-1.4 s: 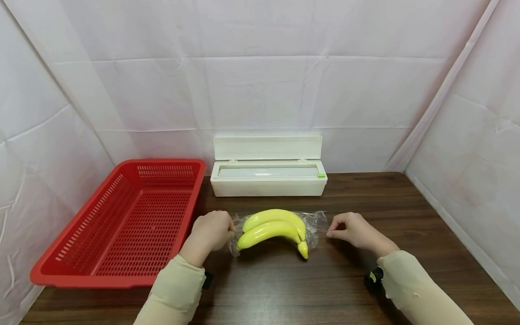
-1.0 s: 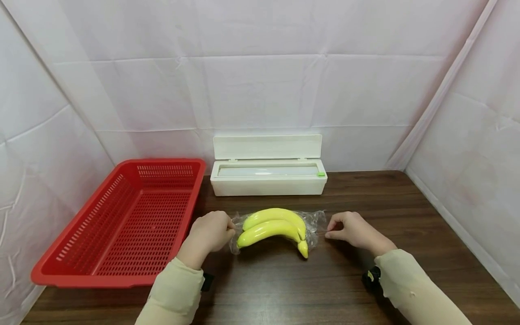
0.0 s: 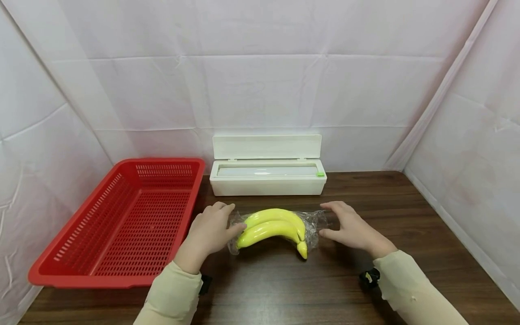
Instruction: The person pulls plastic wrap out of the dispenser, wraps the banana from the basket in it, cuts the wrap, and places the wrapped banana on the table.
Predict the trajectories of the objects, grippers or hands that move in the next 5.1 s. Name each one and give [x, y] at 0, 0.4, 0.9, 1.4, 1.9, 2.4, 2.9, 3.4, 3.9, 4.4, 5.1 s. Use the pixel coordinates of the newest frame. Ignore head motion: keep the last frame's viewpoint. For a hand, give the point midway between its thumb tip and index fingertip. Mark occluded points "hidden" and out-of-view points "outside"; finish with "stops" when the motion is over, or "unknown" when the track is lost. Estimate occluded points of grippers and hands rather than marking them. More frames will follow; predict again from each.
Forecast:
yellow banana bunch: [271, 226] [271, 226] [273, 225] [274, 225] [275, 225] [274, 224] [273, 222] [271, 223] [264, 225] [260, 218] [259, 209]
clear plastic wrap sheet: [275, 226] [276, 226] [276, 225] [276, 225] [276, 225] [276, 224] [274, 222] [271, 223] [264, 225] [262, 218] [263, 209]
left hand: [243, 214] [256, 219] [266, 223] [272, 226] [271, 222] [269, 221] [271, 219] [269, 215] [275, 220] [275, 221] [272, 208]
right hand: [319, 216] [310, 216] [297, 219] [287, 225] [286, 222] [286, 221] [284, 219] [282, 217] [281, 212] [285, 200] [301, 204]

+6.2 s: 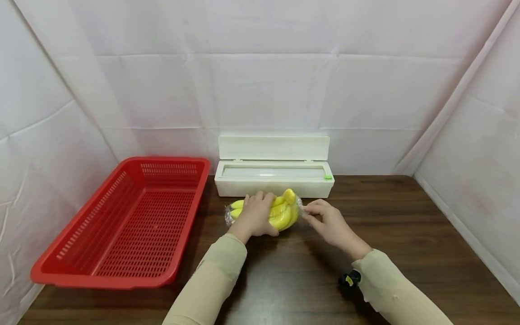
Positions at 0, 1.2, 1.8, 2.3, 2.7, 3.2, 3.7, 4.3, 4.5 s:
yellow banana bunch: [266, 212] [266, 211] [267, 212] [266, 211] [266, 213] [267, 214] [269, 212] [274, 212] [276, 214]
right hand: [302, 211] [301, 199] [297, 197] [296, 200] [296, 201] [291, 198] [294, 193] [292, 185] [291, 182]

